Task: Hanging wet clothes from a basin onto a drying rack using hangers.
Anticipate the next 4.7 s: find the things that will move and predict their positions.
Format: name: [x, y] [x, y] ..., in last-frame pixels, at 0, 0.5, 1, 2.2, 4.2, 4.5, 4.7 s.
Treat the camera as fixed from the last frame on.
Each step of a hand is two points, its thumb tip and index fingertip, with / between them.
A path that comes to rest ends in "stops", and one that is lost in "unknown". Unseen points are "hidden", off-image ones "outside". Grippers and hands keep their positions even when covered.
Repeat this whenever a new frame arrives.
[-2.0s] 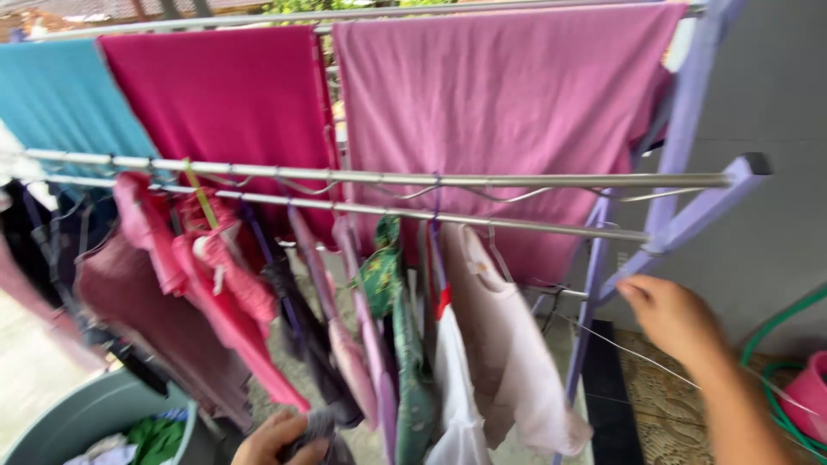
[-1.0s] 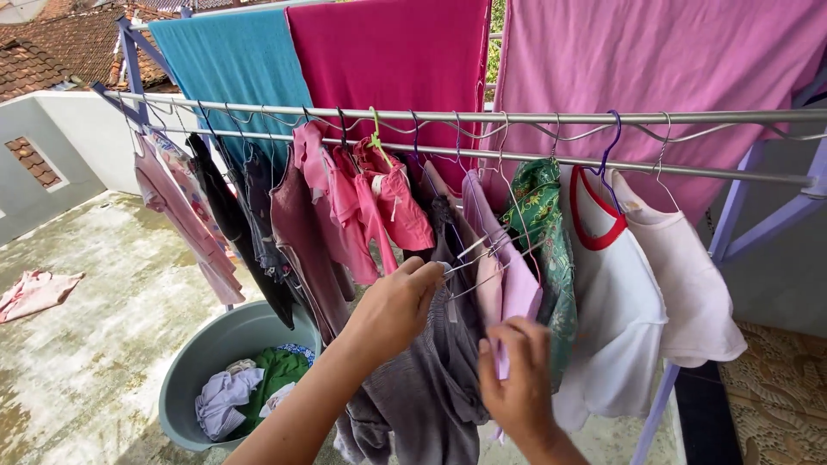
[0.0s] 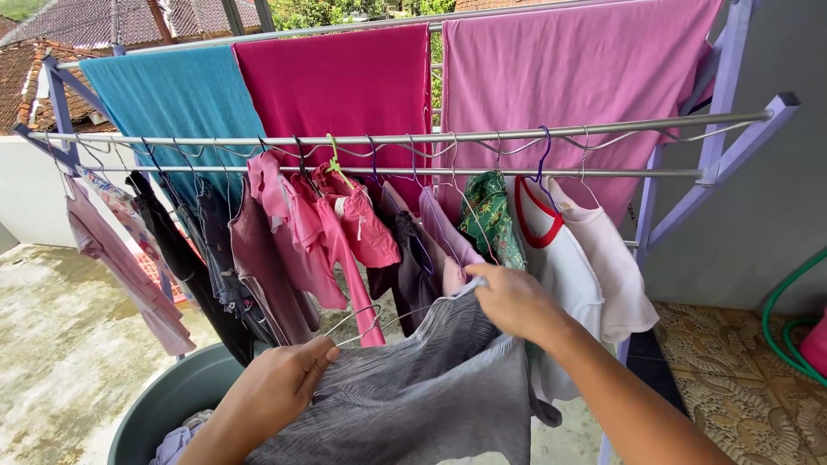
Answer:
gray long-sleeved shirt: [413, 400] [530, 372] hidden [737, 329] [689, 300] stops
white wire hanger: [388, 323] [547, 273] hidden [732, 180] hidden [719, 171] [719, 171]
pale pink top: [607, 265] [607, 265] [601, 247] [581, 249] hidden hidden [568, 182]
white shirt with red collar: [558, 271] [558, 271] [558, 271] [562, 246] hidden hidden [550, 209]
left hand: [337, 356]/[318, 374] [445, 282]/[445, 278] [642, 266]/[633, 240] [614, 288]/[594, 262] unknown
right hand: [484, 289]/[466, 272] [680, 305]/[669, 294] unknown

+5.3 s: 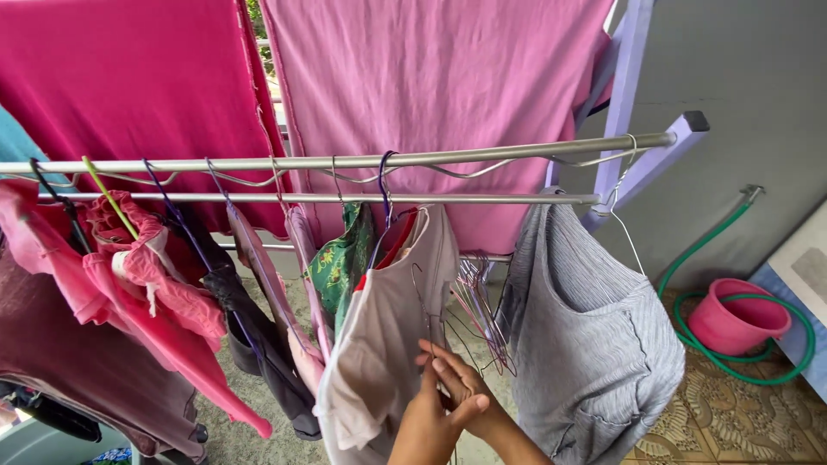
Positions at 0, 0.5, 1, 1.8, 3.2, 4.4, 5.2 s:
thin metal wire hanger: [433, 329] [381, 353] [388, 358] [437, 279] [470, 273] [31, 349] [47, 429]
thin dark wire hanger: [472, 349] [448, 338] [492, 318] [528, 246] [543, 227] hidden hidden
left hand: [485, 398]/[434, 356] [381, 389]/[390, 397] [384, 397]/[389, 414] [424, 340]/[430, 354] [499, 332]/[481, 357] [62, 448]/outside [86, 437]/[74, 455]
right hand: [438, 361]/[423, 346] [435, 362]/[442, 379] [503, 363]/[518, 381] [522, 186]/[508, 180] [536, 196]/[528, 203] [494, 234]/[495, 201] outside

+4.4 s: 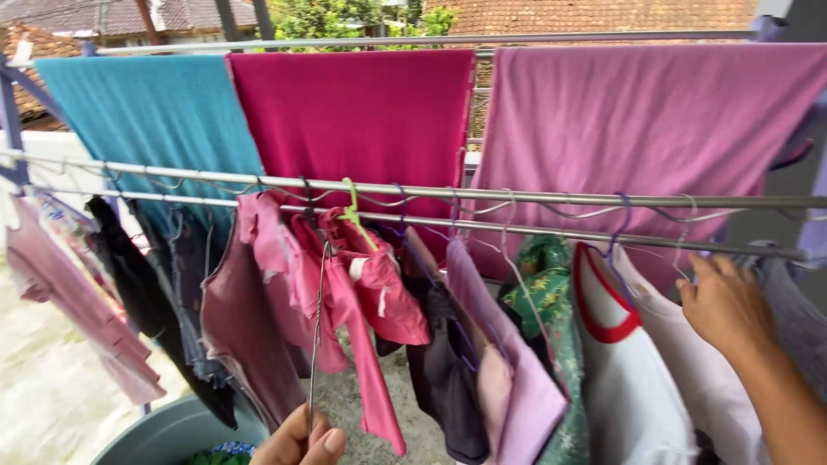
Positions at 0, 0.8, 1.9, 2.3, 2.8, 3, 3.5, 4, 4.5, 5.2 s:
lavender shirt: hidden outside outside outside [172, 433] [264, 427] [255, 416] [218, 464] outside outside
thin metal wire hanger: [317, 336] [261, 410] outside [200, 373] [182, 357] [214, 356] [292, 301] [332, 337] outside outside
pale pink top: [698, 375] [698, 375] [698, 375] [698, 375] [698, 375] [698, 375] [698, 375] [698, 375] [698, 375] [651, 311]
left hand: [342, 425]/[311, 455] [293, 423]/[279, 437] outside [90, 427]/outside [89, 347]/[116, 359] [148, 378]/[163, 387] [241, 344]/[260, 329] [316, 359]/[272, 355] [699, 367]/[668, 357] [725, 417]/[659, 368]
right hand: [676, 281]/[677, 250] [214, 377]/[226, 351] outside [224, 382]/[216, 375] [233, 346]/[216, 337] [254, 344]/[242, 354] [286, 329]/[283, 345] [397, 410]/[396, 411] outside outside

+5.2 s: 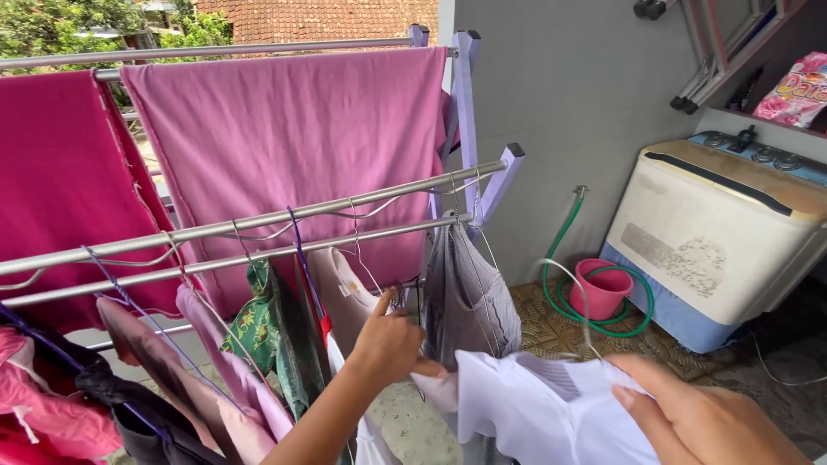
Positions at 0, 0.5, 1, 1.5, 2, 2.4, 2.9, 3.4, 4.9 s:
lavender shirt: [556, 413] [418, 371] [346, 388] [396, 343] [388, 288] [388, 288] hidden hidden hidden
thin metal wire hanger: [588, 346] [441, 254] [375, 285] [393, 239] [385, 232] hidden hidden hidden hidden
thin dark wire hanger: hidden hidden [421, 226] [421, 226] [474, 284] [312, 396] outside outside outside
pale pink top: [368, 310] [360, 381] [316, 356] [334, 313] [344, 320] [301, 331] hidden hidden hidden
white shirt with red collar: [339, 362] [339, 423] [296, 331] [315, 327] [322, 367] [322, 367] hidden hidden hidden
left hand: [447, 377]/[402, 352] [397, 400]/[369, 368] [317, 358]/[341, 353] [360, 342]/[377, 328] [432, 350]/[416, 324] [258, 372]/[253, 346] outside outside outside
right hand: [617, 392]/[602, 360] [442, 280]/[434, 274] [355, 321]/[356, 321] [388, 243]/[391, 258] [458, 223]/[449, 215] [329, 387]/[312, 391] outside outside outside

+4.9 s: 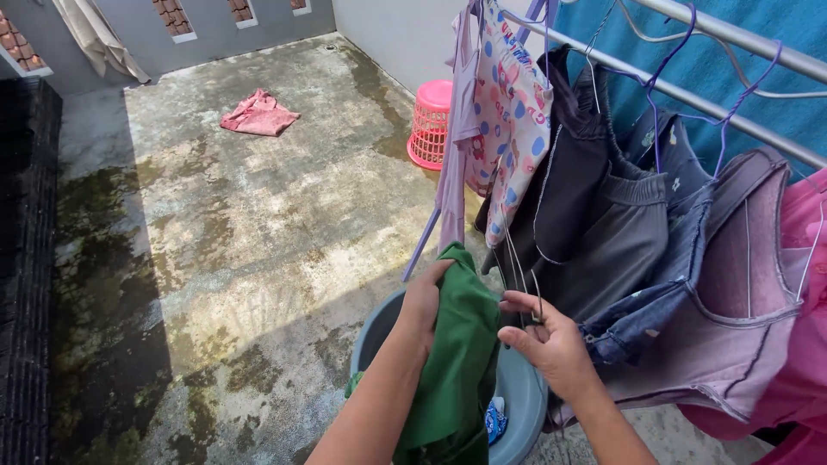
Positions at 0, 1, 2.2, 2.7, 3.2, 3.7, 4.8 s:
thin dark wire hanger: [519, 284] [537, 324] [529, 301] [491, 321] [429, 243] [519, 268] [543, 343]
green skirt: [452, 362] [464, 341] [433, 375] [382, 347] [402, 377] [434, 356] [463, 360]
left hand: [451, 261]/[465, 275] [417, 397]/[427, 390] [396, 341]/[401, 342] [326, 299]/[347, 282] [307, 374]/[284, 376] [423, 291]/[429, 294] [446, 294]/[458, 301]
right hand: [496, 331]/[502, 295] [498, 235]/[485, 242] [495, 350]/[494, 326] [459, 366]/[472, 344] [416, 278]/[442, 280] [456, 319]/[461, 304] [506, 354]/[511, 333]

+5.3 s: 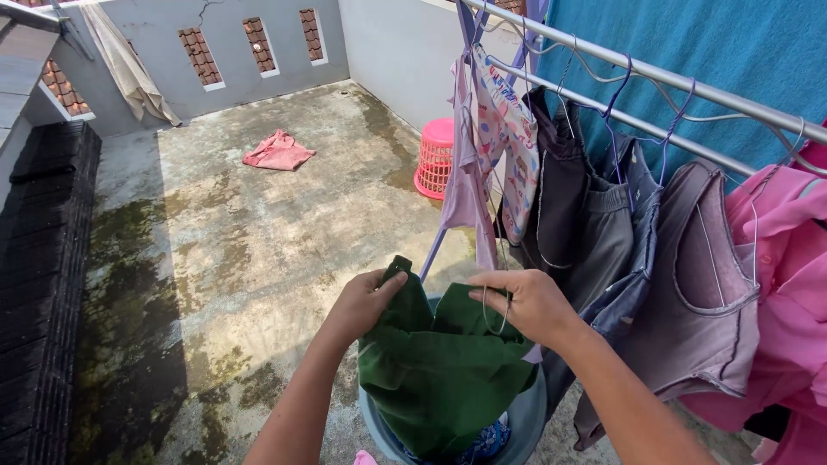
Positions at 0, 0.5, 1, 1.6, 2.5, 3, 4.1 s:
thin dark wire hanger: [498, 284] [506, 265] [491, 277] [554, 270] [484, 258] [511, 243] [403, 124]
green skirt: [446, 368] [465, 384] [456, 379] [447, 361] [468, 346] [499, 339] [379, 256]
left hand: [403, 278]/[401, 288] [442, 322]/[435, 324] [447, 312]/[472, 297] [421, 299]/[448, 289] [341, 254]/[357, 248] [378, 222]/[385, 230] [368, 142]/[351, 122]
right hand: [481, 286]/[469, 280] [489, 289]/[496, 289] [475, 297]/[468, 300] [555, 257]/[563, 240] [506, 272]/[504, 291] [544, 255]/[553, 286] [461, 182]/[459, 178]

